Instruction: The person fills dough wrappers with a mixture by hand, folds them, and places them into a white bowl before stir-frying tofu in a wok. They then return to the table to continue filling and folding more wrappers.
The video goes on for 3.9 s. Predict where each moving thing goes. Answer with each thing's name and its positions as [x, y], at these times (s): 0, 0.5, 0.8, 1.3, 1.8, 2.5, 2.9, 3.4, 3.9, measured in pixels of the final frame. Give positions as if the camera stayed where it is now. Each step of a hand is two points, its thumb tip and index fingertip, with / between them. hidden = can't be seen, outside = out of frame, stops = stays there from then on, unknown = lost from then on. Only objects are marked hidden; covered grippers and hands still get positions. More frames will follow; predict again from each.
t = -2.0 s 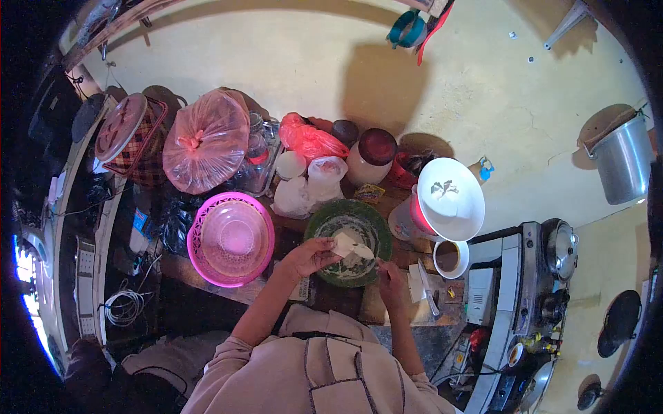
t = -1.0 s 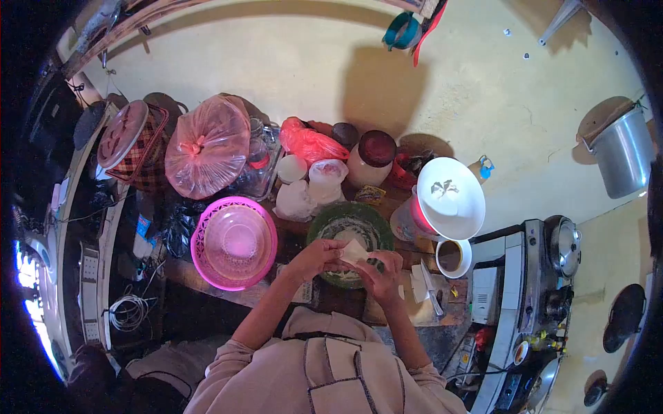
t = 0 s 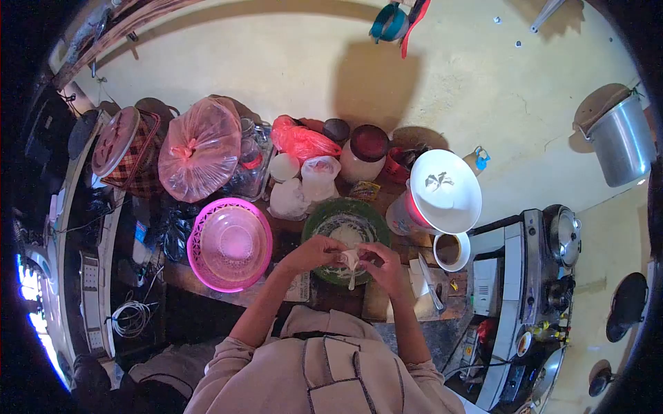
square dough wrapper: [351, 258] [354, 240] [355, 240] [359, 242] [363, 247] [452, 190] [452, 189] [464, 199] hidden
left hand: [344, 260]/[350, 253] [352, 243]/[349, 235] [349, 244]/[349, 232] [353, 249]/[353, 234] [354, 249]/[355, 238] [302, 257]/[308, 248] [321, 276]/[330, 271] [392, 330]/[403, 331] [437, 348]/[442, 350]
right hand: [360, 263]/[361, 245] [364, 251]/[367, 243] [366, 250]/[367, 244] [367, 246]/[367, 240] [367, 252]/[369, 240] [451, 194]/[456, 193] [461, 200]/[459, 194] [474, 328]/[476, 325] [450, 413]/outside

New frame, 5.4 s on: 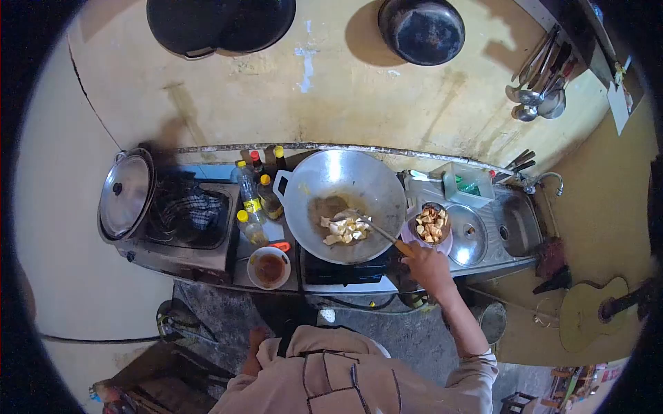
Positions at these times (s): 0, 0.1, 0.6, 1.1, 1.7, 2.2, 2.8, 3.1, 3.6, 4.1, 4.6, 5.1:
metal spatula with wooden handle: [383, 233] [395, 226] [404, 241] [387, 211] [387, 233] [413, 243] [371, 224] [379, 232] [366, 211] [368, 217] [366, 234] [365, 234]
batch of pale tofu cubes: [344, 229] [348, 223] [346, 210] [342, 201] [354, 223] [345, 205] [329, 195] [330, 205] [337, 208] [339, 214] [342, 219] [341, 219]
right hand: [405, 262]/[410, 245] [418, 257]/[423, 241] [438, 270]/[441, 255] [412, 249]/[419, 237] [416, 264]/[421, 248] [454, 276]/[458, 259] [390, 262]/[398, 247] [410, 273]/[418, 256] [385, 246]/[394, 235] [387, 256]/[396, 245] [380, 278]/[392, 263] [384, 283]/[400, 273]

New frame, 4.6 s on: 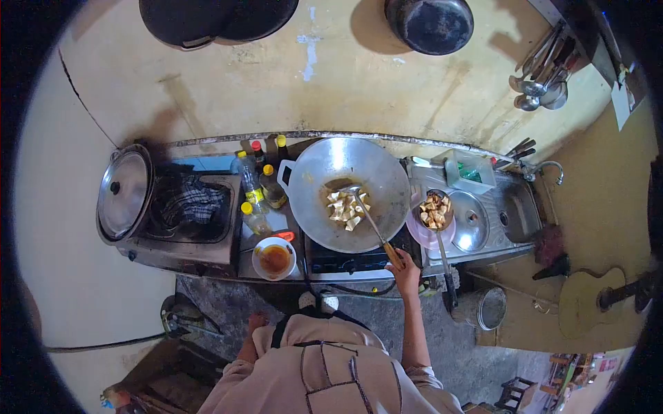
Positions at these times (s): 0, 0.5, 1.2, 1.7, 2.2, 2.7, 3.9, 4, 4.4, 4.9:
metal spatula with wooden handle: [373, 223] [371, 222] [411, 251] [408, 229] [369, 214] [371, 216] [371, 227] stops
left hand: [265, 316]/[266, 312] [264, 321]/[263, 316] [266, 314]/[268, 313] [266, 318]/[265, 317] [267, 320]/[267, 316] [267, 317]/[268, 315] [278, 346]/[276, 343] [278, 361]/[276, 357] [258, 390]/[256, 388] outside
right hand: [387, 266]/[399, 251] [391, 272]/[407, 261] [448, 296]/[457, 286] [430, 274]/[441, 267] [382, 256]/[392, 253] [379, 264]/[390, 260] [402, 277]/[411, 267] [406, 303]/[410, 296] [378, 381]/[379, 378] [328, 404]/[330, 398]

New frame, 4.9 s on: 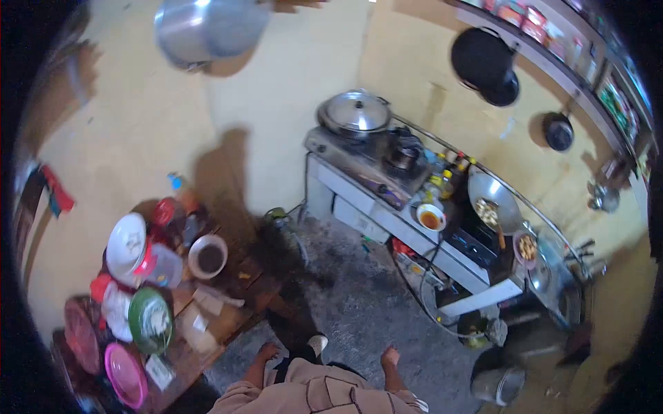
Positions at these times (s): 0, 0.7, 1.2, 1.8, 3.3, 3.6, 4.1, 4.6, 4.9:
metal spoon: hidden hidden [159, 338] [159, 338] [161, 317] [154, 318] [157, 326] [160, 327] [160, 332]
left hand: [279, 353]/[281, 349] outside [169, 393]/[171, 390] [160, 376]/[162, 372] [141, 355]/[146, 355] [146, 350]/[153, 354] stops
right hand: [383, 351]/[388, 348] [262, 344]/[264, 342] [153, 318]/[159, 319] [195, 331]/[190, 316] [155, 313]/[157, 312] [153, 321]/[151, 316] [157, 332]/[153, 323] [162, 338]/[160, 332] [162, 333]/[160, 330]

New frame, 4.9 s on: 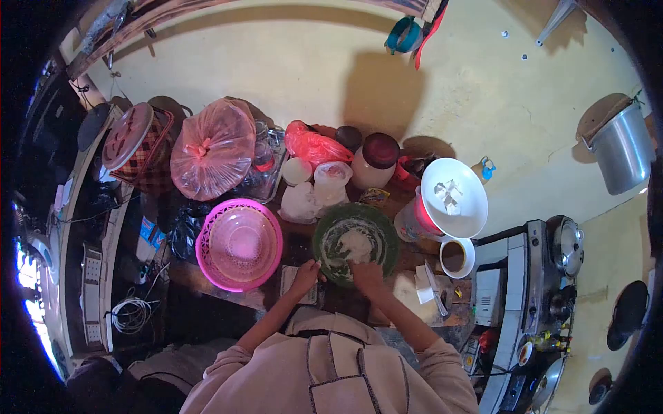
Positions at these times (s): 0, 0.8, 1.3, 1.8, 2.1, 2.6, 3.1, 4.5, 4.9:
metal spoon: [348, 260] [363, 262] [374, 251] [373, 258] [374, 264] [379, 266] [379, 253] hidden hidden
square dough wrapper: hidden [307, 272] [354, 253] [352, 254] [352, 257] [352, 261] [352, 252] [355, 257] [356, 256]
left hand: [317, 261]/[322, 266] [306, 265]/[308, 263] [346, 248]/[350, 247] [341, 247]/[352, 246] [340, 251]/[351, 250] [341, 255]/[351, 255] [343, 249]/[352, 246] [344, 254]/[356, 251] [349, 255]/[359, 253]
right hand: [358, 269]/[355, 262] [371, 265]/[365, 265] [384, 261]/[379, 252] [381, 268]/[376, 257] [383, 274]/[378, 262] [390, 276]/[384, 264] [402, 270]/[391, 252] [371, 269]/[369, 265] [369, 264]/[370, 257]

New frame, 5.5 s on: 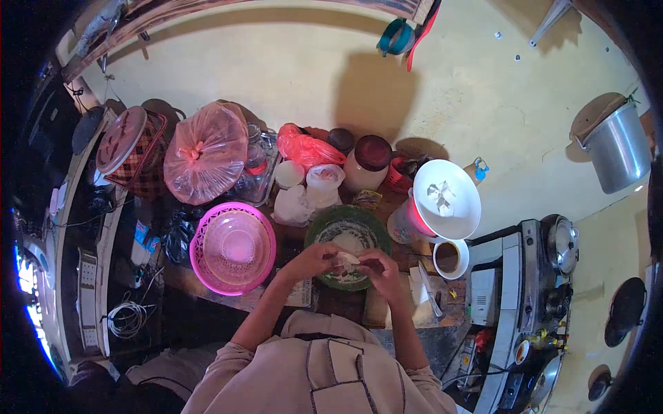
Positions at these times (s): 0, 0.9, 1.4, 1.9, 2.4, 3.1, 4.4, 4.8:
square dough wrapper: [348, 259] [350, 248] [349, 250] [351, 254] [352, 255] [355, 254] [431, 208] [431, 208]
left hand: [343, 263]/[349, 255] [348, 248]/[346, 238] [350, 253]/[350, 243] [349, 256]/[352, 246] [348, 254]/[351, 245] [352, 254]/[350, 242] [287, 278]/[291, 277] [289, 277]/[293, 277]
right hand: [360, 267]/[363, 256] [362, 257]/[363, 250] [365, 252]/[364, 245] [363, 257]/[364, 250] [362, 257]/[364, 250] [367, 257]/[369, 242] [416, 293]/[422, 284] [422, 276]/[424, 274]

